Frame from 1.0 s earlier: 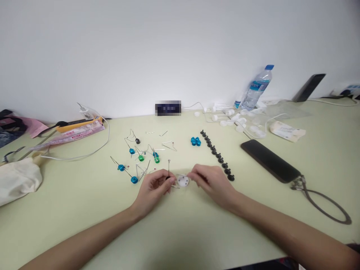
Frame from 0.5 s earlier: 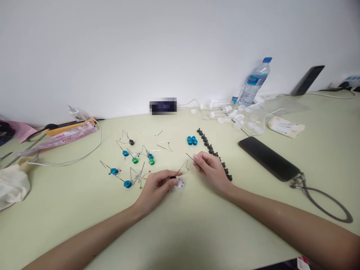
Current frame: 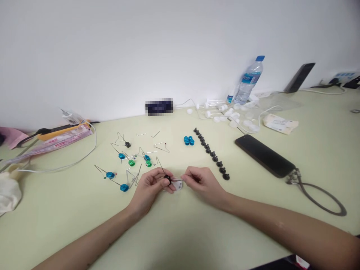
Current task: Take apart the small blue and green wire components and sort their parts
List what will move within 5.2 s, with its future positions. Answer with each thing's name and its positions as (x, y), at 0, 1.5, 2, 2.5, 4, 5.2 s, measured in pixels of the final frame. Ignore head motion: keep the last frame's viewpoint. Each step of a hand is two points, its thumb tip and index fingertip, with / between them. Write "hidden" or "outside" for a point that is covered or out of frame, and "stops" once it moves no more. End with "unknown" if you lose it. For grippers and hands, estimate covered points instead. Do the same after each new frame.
black hub with bent wires: (168, 179) (165, 182) (163, 181) (165, 179) hidden (153, 185)
green round wire component: (148, 164) (148, 164) (148, 164) (148, 164) (148, 164) (156, 161)
small metal hex key: (178, 180) (175, 184) (175, 182) (175, 180) (196, 157) (180, 166)
left hand: (171, 178)/(172, 177) (170, 180)/(170, 186) (168, 178)/(168, 184) (170, 176)/(170, 182) (165, 169)/(168, 176) (157, 164)/(160, 161)
right hand: (183, 176)/(193, 185) (179, 185)/(185, 193) (181, 183)/(183, 192) (179, 187)/(186, 194) (197, 159)/(201, 173) (187, 170)/(182, 176)

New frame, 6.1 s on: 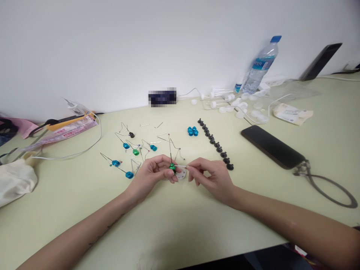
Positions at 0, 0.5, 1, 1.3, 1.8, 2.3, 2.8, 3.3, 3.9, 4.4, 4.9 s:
green round wire component: (173, 167) (171, 168) (172, 169) (172, 182) hidden hidden hidden hidden hidden hidden hidden
small metal hex key: (182, 167) (180, 166) (181, 168) (183, 174) (181, 171) (179, 173) (183, 175) (181, 178) (181, 182) (185, 177) (182, 173)
bent metal wire: (169, 145) (168, 145) (171, 147) (167, 157) hidden hidden hidden (171, 185) (178, 206) (167, 184) (163, 160)
left hand: (176, 171)/(176, 168) (178, 173)/(176, 168) (178, 173)/(180, 169) (176, 170)/(180, 187) (171, 171)/(172, 180) (172, 172)/(173, 182) (173, 176)/(174, 186) (171, 181)/(178, 185) (172, 188)/(179, 188) (171, 182)/(177, 183) (173, 171)/(172, 184)
right hand: (190, 169)/(188, 174) (189, 169)/(188, 176) (188, 165)/(189, 176) (189, 176)/(185, 180) (191, 157)/(194, 188) (185, 173)/(184, 189) (185, 169)/(191, 197) (187, 170)/(186, 201) (184, 167)/(191, 195) (190, 160)/(185, 190) (187, 173)/(178, 174)

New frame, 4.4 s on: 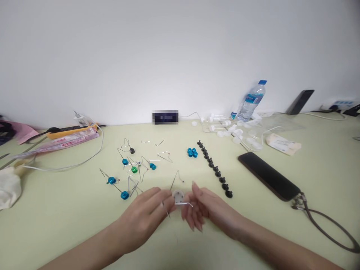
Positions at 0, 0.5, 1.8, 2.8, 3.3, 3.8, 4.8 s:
green round wire component: (134, 170) (134, 170) (134, 170) (134, 170) (134, 170) (134, 170) (185, 185)
small metal hex key: (184, 203) (182, 198) (193, 173) (193, 172) (192, 171) (195, 171) hidden
bent metal wire: (166, 210) (164, 182) (186, 188) (170, 181) stops
left hand: (170, 209)/(176, 209) (173, 195)/(171, 210) (182, 193)/(184, 198) (160, 174)/(165, 174) (154, 170)/(159, 167) unknown
right hand: (191, 186)/(184, 219) (188, 199)/(178, 200) (198, 173)/(192, 179) (196, 174)/(190, 181) (196, 174)/(190, 182) (199, 171)/(193, 180) (190, 188)/(182, 187)

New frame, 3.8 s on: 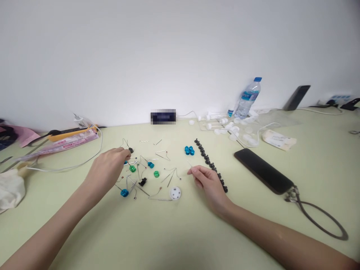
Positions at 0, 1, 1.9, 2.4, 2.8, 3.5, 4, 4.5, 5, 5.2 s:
green round wire component: (133, 169) (182, 182) (180, 188) (171, 181) (172, 184) (171, 190) (173, 189) (168, 189) (163, 188) hidden
small metal hex key: (191, 167) hidden hidden (178, 187) (181, 184) (180, 187) (178, 187) (179, 191) (181, 190) (180, 193)
bent metal wire: hidden (174, 174) hidden hidden (169, 170) (175, 175) (170, 173) (173, 179) (170, 177) (186, 205)
right hand: (194, 167)/(189, 176) (185, 183)/(178, 182) (183, 185)/(175, 188) (184, 188)/(187, 195) (185, 183)/(190, 193) (185, 184)/(189, 193) (184, 184)/(188, 193) (183, 188)/(187, 198) (184, 189)/(182, 195) (184, 180)/(189, 211)

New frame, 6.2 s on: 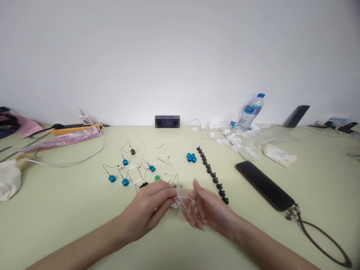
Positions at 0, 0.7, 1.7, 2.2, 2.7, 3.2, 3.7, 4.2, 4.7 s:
small metal hex key: (186, 198) (181, 200) (181, 195) (181, 199) (183, 189) (184, 180) (181, 183) stops
bent metal wire: hidden (176, 218) (168, 178) (169, 181) (173, 178) (167, 176) (168, 176) hidden hidden
left hand: (172, 200)/(178, 202) (171, 204)/(179, 204) (175, 192)/(173, 207) (176, 197)/(173, 213) (174, 191)/(170, 205) (168, 180)/(168, 192) (155, 174)/(156, 176) (161, 179)/(160, 178) (164, 188)/(160, 180)
right hand: (192, 183)/(184, 210) (188, 186)/(189, 217) (187, 190)/(179, 196) (184, 197)/(177, 192) (191, 188)/(184, 187) (192, 181)/(188, 188) (187, 184)/(182, 191) stops

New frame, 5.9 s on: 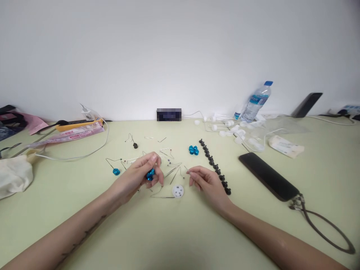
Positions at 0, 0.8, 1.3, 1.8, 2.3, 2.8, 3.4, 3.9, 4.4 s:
blue round wire component: (150, 175) (171, 186) (173, 189) (171, 194) (169, 199) hidden hidden hidden hidden
small metal hex key: (186, 168) (178, 191) (180, 193) (185, 194) (180, 196) (181, 191) (180, 188) (184, 193) (184, 189)
left hand: (159, 156)/(160, 168) (176, 196)/(174, 187) (176, 193)/(181, 194) (176, 188)/(175, 200) (177, 188)/(174, 204) (174, 188)/(175, 198) (174, 187)/(177, 194) (173, 191)/(180, 195) (171, 192)/(179, 194)
right hand: (192, 172)/(188, 175) (184, 192)/(183, 200) (186, 193)/(184, 198) (190, 198)/(181, 197) (186, 199)/(179, 192) (188, 195)/(180, 199) (186, 194)/(180, 200) (184, 190)/(184, 210) (187, 182)/(185, 211)

